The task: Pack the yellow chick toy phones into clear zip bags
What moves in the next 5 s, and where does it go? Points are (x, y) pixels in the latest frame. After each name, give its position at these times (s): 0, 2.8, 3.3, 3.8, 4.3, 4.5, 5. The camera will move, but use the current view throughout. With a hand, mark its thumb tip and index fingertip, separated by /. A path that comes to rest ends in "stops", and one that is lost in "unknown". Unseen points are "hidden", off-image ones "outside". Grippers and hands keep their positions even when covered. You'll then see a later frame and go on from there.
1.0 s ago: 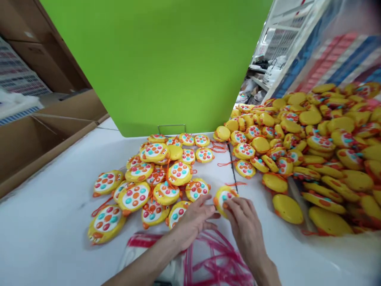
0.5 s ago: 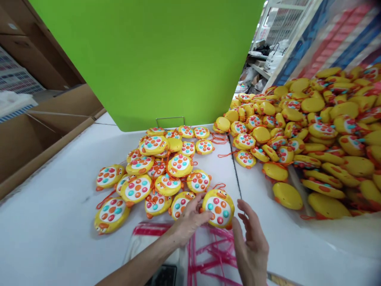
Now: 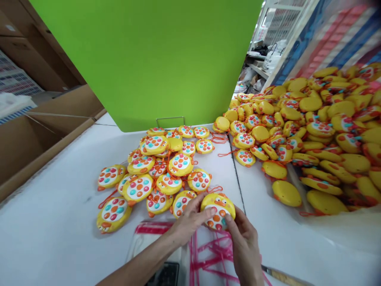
yellow chick toy phone: (217, 211) (179, 279) (170, 273) (170, 273) (149, 250) (117, 216) (113, 172)
yellow chick toy phone: (287, 193) (287, 193) (287, 193) (287, 193) (287, 193) (287, 193) (282, 185)
small white wiping pad: hidden outside (167, 285) (182, 269) (278, 278) stops
left hand: (215, 210)/(214, 193) outside/(182, 270) outside/(166, 268) outside/(166, 265) (136, 253)/(143, 236) (108, 217)/(112, 207) (88, 195)/(83, 185)
right hand: (228, 216)/(227, 203) outside (182, 259)/(183, 261) (198, 255)/(200, 254) unknown

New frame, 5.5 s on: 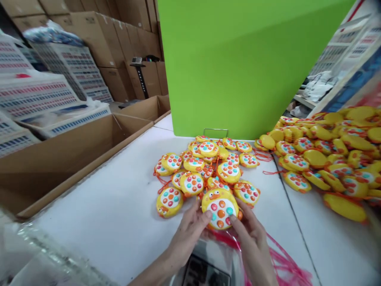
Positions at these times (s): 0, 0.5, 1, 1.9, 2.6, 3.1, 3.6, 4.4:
yellow chick toy phone: (220, 209) (208, 218) (206, 221) (186, 207) (154, 185) (148, 190) stops
yellow chick toy phone: (296, 182) (296, 182) (296, 182) (296, 182) (289, 177) (273, 187) (211, 220) (217, 233)
left hand: (210, 211)/(210, 199) (214, 235)/(202, 200) (213, 242)/(201, 203) (186, 208)/(179, 188) (162, 183)/(156, 173) (218, 213)/(220, 205) (213, 229)/(207, 200) (212, 228)/(209, 210)
right hand: (233, 214)/(234, 198) (220, 224)/(222, 209) (221, 225)/(220, 214) (227, 231)/(222, 221) (292, 185)/(292, 173) (266, 194)/(271, 177) (217, 240)/(227, 211) (226, 234)/(221, 224)

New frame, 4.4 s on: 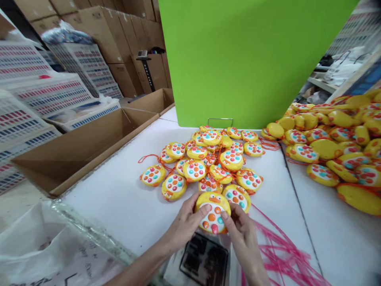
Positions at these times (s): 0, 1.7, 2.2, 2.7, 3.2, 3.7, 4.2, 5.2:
yellow chick toy phone: (213, 212) hidden (208, 233) (201, 251) (180, 273) (187, 266) (200, 268) (95, 153)
yellow chick toy phone: (237, 198) (237, 198) (237, 198) (237, 198) (237, 198) (237, 198) (237, 198) (229, 196)
clear zip bag: hidden (200, 261) (198, 274) (186, 269) (189, 272) (200, 272) (208, 271) (103, 151)
left hand: (208, 206)/(207, 192) (206, 246)/(216, 236) (205, 261)/(205, 266) (191, 228)/(191, 238) (195, 234)/(201, 241) (195, 231)/(198, 238) (195, 232)/(196, 236) unknown

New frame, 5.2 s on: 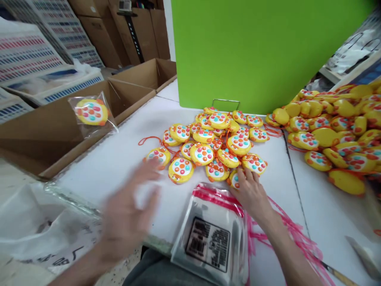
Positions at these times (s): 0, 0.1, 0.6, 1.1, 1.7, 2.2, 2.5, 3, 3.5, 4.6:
yellow chick toy phone: (104, 129) (92, 117) hidden hidden hidden hidden hidden hidden hidden hidden
yellow chick toy phone: (236, 180) (237, 180) (256, 192) (236, 234) (225, 218) (213, 252) (213, 255) (218, 246) (218, 243) (56, 76)
clear zip bag: (105, 129) (92, 117) hidden hidden hidden hidden hidden hidden hidden hidden
clear zip bag: (211, 236) (211, 236) (220, 238) (214, 245) (203, 240) (205, 245) (204, 246) (214, 240) (216, 238) (54, 76)
right hand: (233, 186)/(235, 171) (234, 188)/(234, 169) (261, 194)/(256, 178) (250, 236)/(236, 214) (239, 230)/(240, 201) (220, 226)/(222, 233) (214, 211)/(209, 208) (290, 219)/(292, 221) (248, 218)/(246, 214) (249, 169)/(250, 153)

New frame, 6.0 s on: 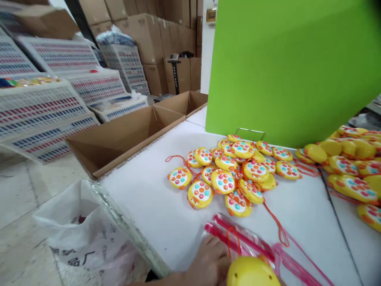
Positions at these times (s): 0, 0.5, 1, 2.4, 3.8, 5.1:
yellow chick toy phone: hidden hidden hidden outside (138, 139) hidden
clear zip bag: (235, 250) (229, 263) (219, 283) (235, 285) (141, 139) hidden
clear zip bag: hidden hidden hidden hidden (227, 272) (232, 283)

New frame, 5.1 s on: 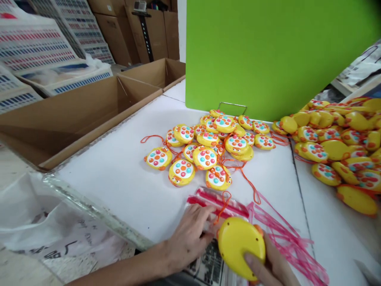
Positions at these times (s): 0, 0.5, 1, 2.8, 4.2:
yellow chick toy phone: hidden (239, 216) (226, 232) (212, 253) (73, 103)
clear zip bag: (211, 246) (212, 251) (204, 252) (214, 249) (62, 106)
left hand: (217, 232)/(217, 214) (222, 242)/(225, 240) (195, 209)/(198, 206) (205, 216)/(208, 222) (121, 174)/(135, 173)

